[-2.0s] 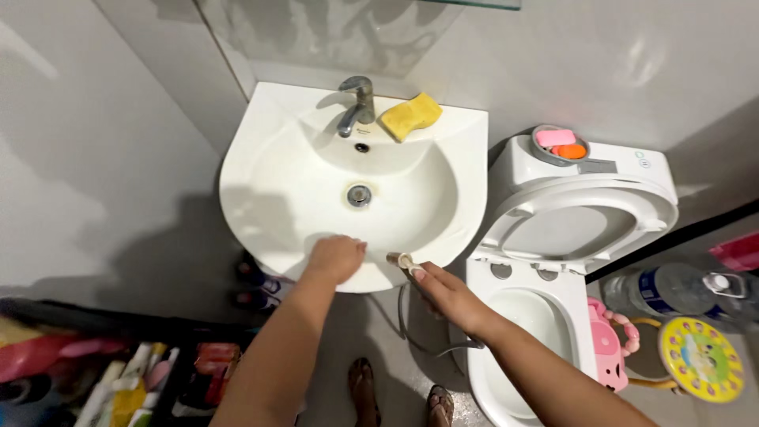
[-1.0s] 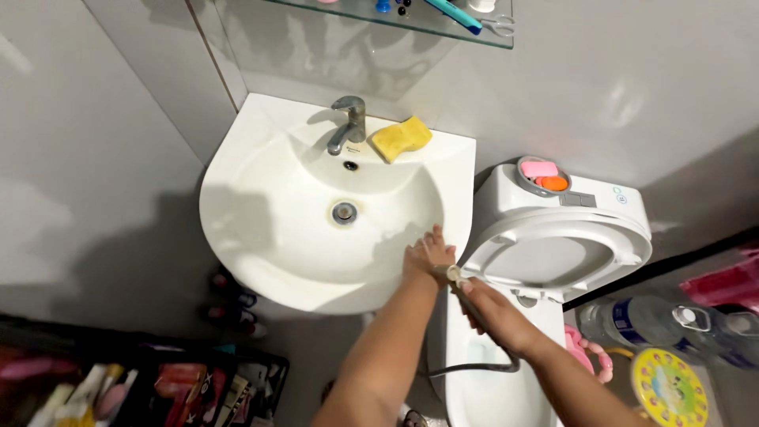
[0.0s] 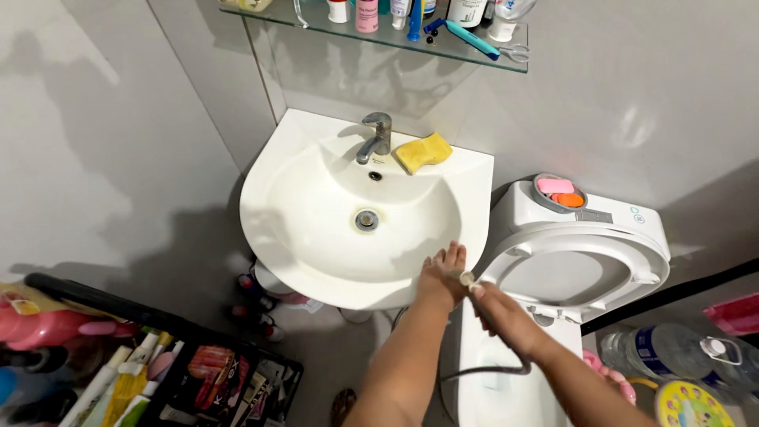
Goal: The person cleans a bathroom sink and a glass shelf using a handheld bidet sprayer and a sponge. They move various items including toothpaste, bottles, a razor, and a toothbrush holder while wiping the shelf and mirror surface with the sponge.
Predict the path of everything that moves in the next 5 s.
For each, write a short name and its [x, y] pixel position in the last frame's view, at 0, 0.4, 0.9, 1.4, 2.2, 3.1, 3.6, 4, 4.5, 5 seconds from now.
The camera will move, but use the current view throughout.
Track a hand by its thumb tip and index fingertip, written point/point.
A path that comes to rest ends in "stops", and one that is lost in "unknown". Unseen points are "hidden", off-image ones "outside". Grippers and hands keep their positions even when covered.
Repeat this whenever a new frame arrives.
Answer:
metal handheld bidet sprayer: [477, 294] [402, 311] [342, 285] [311, 274] [286, 201] [281, 177] [303, 160] [315, 151] [302, 147] [303, 137]
left hand: [470, 275]/[462, 245] [401, 295]/[409, 261] [283, 276]/[291, 234] [253, 234]/[250, 231] [276, 186]/[278, 177] [273, 165]/[263, 139] [290, 154]/[290, 136] [288, 157]/[288, 138] [307, 141]/[303, 124] [329, 162]/[334, 147]
right hand: [480, 289]/[473, 307] [405, 310]/[398, 322] [343, 276]/[338, 294] [314, 266]/[313, 288] [291, 182]/[278, 201] [293, 159]/[275, 174] [319, 145]/[301, 150] [333, 138]/[316, 139] [318, 138]/[303, 141] [313, 128]/[304, 135]

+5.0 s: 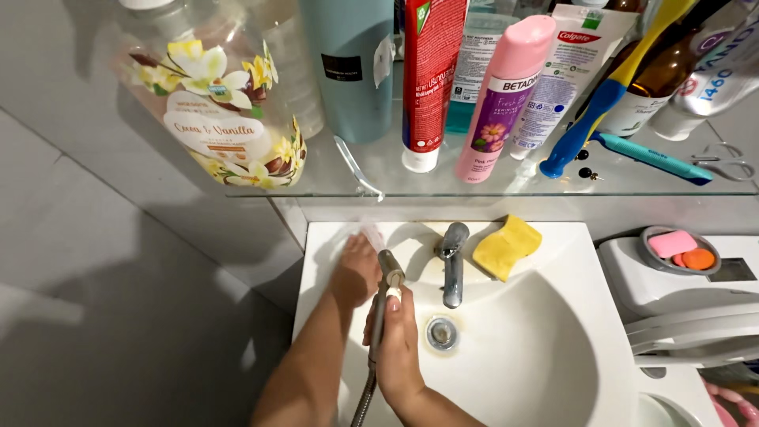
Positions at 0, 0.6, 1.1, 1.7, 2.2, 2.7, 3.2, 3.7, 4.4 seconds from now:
metal handheld bidet sprayer: [383, 306] [416, 314] [386, 379] outside [571, 421] [574, 392] [518, 406] [488, 392] [502, 398]
left hand: [380, 264]/[376, 238] [410, 261]/[409, 230] [344, 319]/[349, 276] [369, 413]/[362, 399] outside/[547, 391] [538, 381]/[515, 340] [462, 296]/[465, 296] [417, 305]/[398, 270] [451, 332]/[463, 297]
right hand: [398, 296]/[376, 293] [434, 309]/[412, 296] [386, 355]/[379, 378] [435, 406]/[425, 426] outside/[551, 418] [593, 418]/[574, 389] outside/[519, 391] [497, 423]/[485, 382] outside/[500, 391]

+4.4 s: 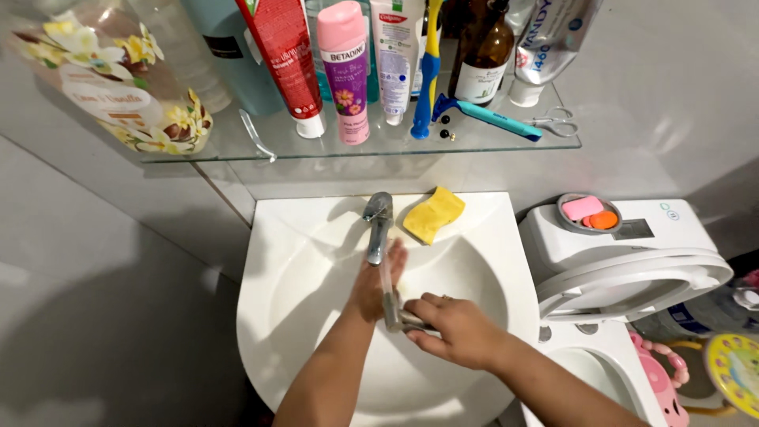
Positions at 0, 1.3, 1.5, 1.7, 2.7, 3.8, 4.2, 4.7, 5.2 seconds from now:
metal handheld bidet sprayer: [409, 320] [467, 332] [456, 332] [447, 323] [455, 323] stops
silver and blue toothpaste tube: [547, 47] [547, 47] [547, 47] [547, 47] [547, 47] [280, 209] [290, 186] [290, 178] [289, 177]
amber reed diffuser bottle: [483, 65] [483, 65] [483, 65] [483, 65] [483, 65] [483, 65] [483, 65] [482, 52] outside
left hand: [392, 285]/[402, 253] [385, 290]/[385, 315] [379, 295]/[386, 315] [380, 301]/[389, 308] [415, 301]/[403, 287] [283, 220]/[273, 220] [291, 196]/[284, 195] [291, 191]/[286, 181] [294, 206]/[274, 196]
right hand: [414, 342]/[408, 315] [463, 349]/[467, 326] [467, 353]/[459, 327] [466, 334]/[447, 318] [640, 13]/outside [417, 263]/[408, 246] [467, 122]/[479, 79] [455, 83]/[498, 43] [555, 23]/outside

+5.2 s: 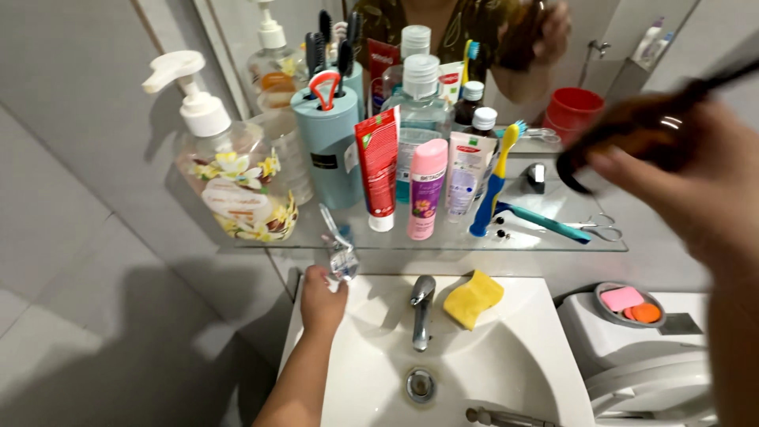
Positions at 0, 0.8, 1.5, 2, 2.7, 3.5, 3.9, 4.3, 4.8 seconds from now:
amber reed diffuser bottle: [629, 140] [377, 300] [389, 289] stops
yellow and blue toothbrush: [495, 184] [495, 184] [495, 184] [501, 186] [334, 275] [342, 275] [338, 273] stops
small dark bottle with white cap: [480, 142] [480, 142] [480, 142] [480, 142] [480, 142] [480, 142] [480, 142] [477, 137] [537, 197]
left hand: [344, 284]/[325, 275] [387, 323]/[370, 290] [400, 306]/[381, 282] [389, 312]/[366, 277] [345, 298]/[338, 281] [350, 291]/[341, 286] [343, 289]/[336, 285] [348, 289]/[338, 283] [353, 317]/[342, 287]
right hand: [608, 165]/[631, 120] [372, 317]/[389, 279] [500, 197]/[516, 172] [488, 198]/[498, 200] [335, 293]/[335, 272] [551, 188]/[546, 175] [484, 161]/[488, 124] [469, 169]/[474, 135] [540, 246]/[544, 186]

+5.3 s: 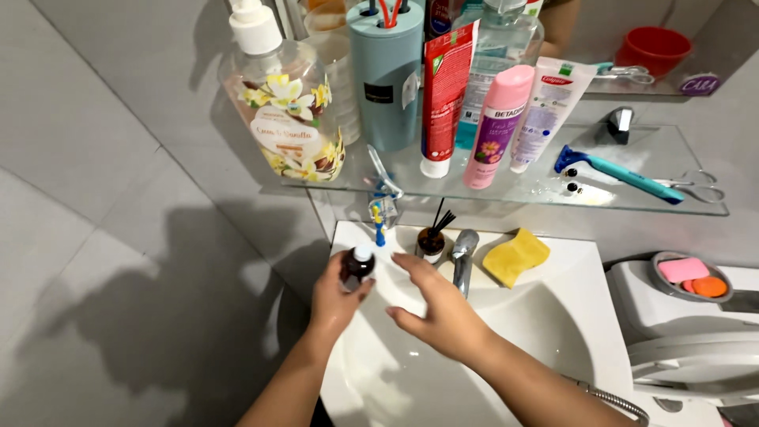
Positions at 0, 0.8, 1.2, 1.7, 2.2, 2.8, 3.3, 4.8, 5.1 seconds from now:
small dark bottle with white cap: [357, 267] [334, 263] stops
white Colgate toothpaste tube: [544, 115] [533, 126] [544, 267] [394, 258] stops
pink Betadine bottle: [498, 128] [498, 128] [498, 128] [498, 128] [498, 128] [585, 241] [500, 223] [489, 226] [489, 226]
blue mouthwash bottle: [492, 62] [492, 62] [492, 62] [492, 62] [492, 62] [492, 62] [492, 62] [483, 74] [553, 55]
red toothpaste tube: [445, 98] [445, 98] [445, 98] [445, 98] [445, 98] [445, 98] [445, 98] [437, 107] [429, 97]
left hand: [372, 282]/[352, 255] [352, 274]/[327, 255] [344, 286]/[318, 280] [402, 267]/[392, 258] [406, 266]/[396, 255] [408, 270]/[388, 252] [392, 292]/[374, 277] [449, 163]/[396, 112] [439, 141]/[400, 99]
right hand: [389, 312]/[393, 260] [538, 119]/[546, 117] [564, 262]/[568, 234] [414, 268]/[414, 246] [506, 164]/[542, 112] [563, 279]/[578, 246] [491, 228]/[505, 219] [471, 83]/[494, 32] [560, 49]/outside

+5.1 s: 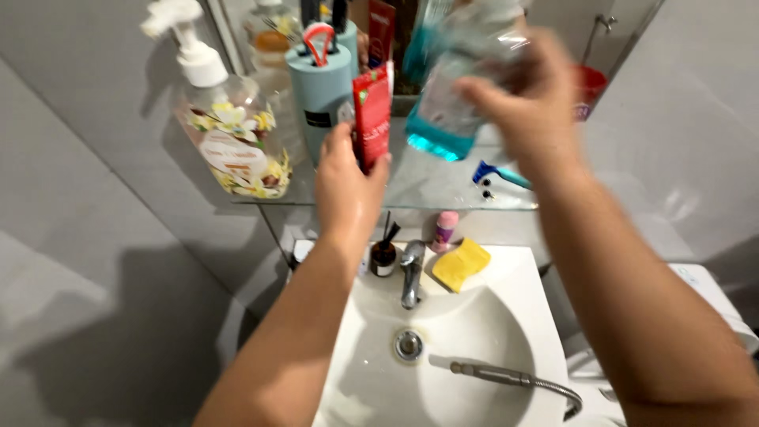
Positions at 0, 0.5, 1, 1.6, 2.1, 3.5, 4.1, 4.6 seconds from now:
blue mouthwash bottle: [460, 89] [556, 314] [521, 243] [513, 241] stops
red toothpaste tube: [372, 121] [492, 283] [525, 292] [518, 272] [513, 273] hidden [534, 266] [534, 266]
light blue toothbrush holder: [321, 104] [321, 104] [321, 104] [321, 104] [321, 104] [351, 84] [455, 322] [551, 314]
floral pump soap bottle: [234, 140] [234, 140] [234, 140] [234, 140] [234, 140] [242, 130] [206, 174] [388, 312]
left hand: [385, 155]/[351, 123] [509, 310]/[500, 289] [530, 305]/[522, 291] [527, 281]/[518, 266] [519, 290]/[505, 265] [282, 131]/[169, 97] [246, 190]/[113, 127] [417, 345]/[354, 268]
right hand: [463, 85]/[490, 48] [562, 324]/[574, 290] [524, 254]/[533, 237] [525, 249]/[525, 231] [544, 298]/[543, 272] [336, 80]/[373, 27] [462, 355]/[483, 265] [543, 327]/[569, 292]

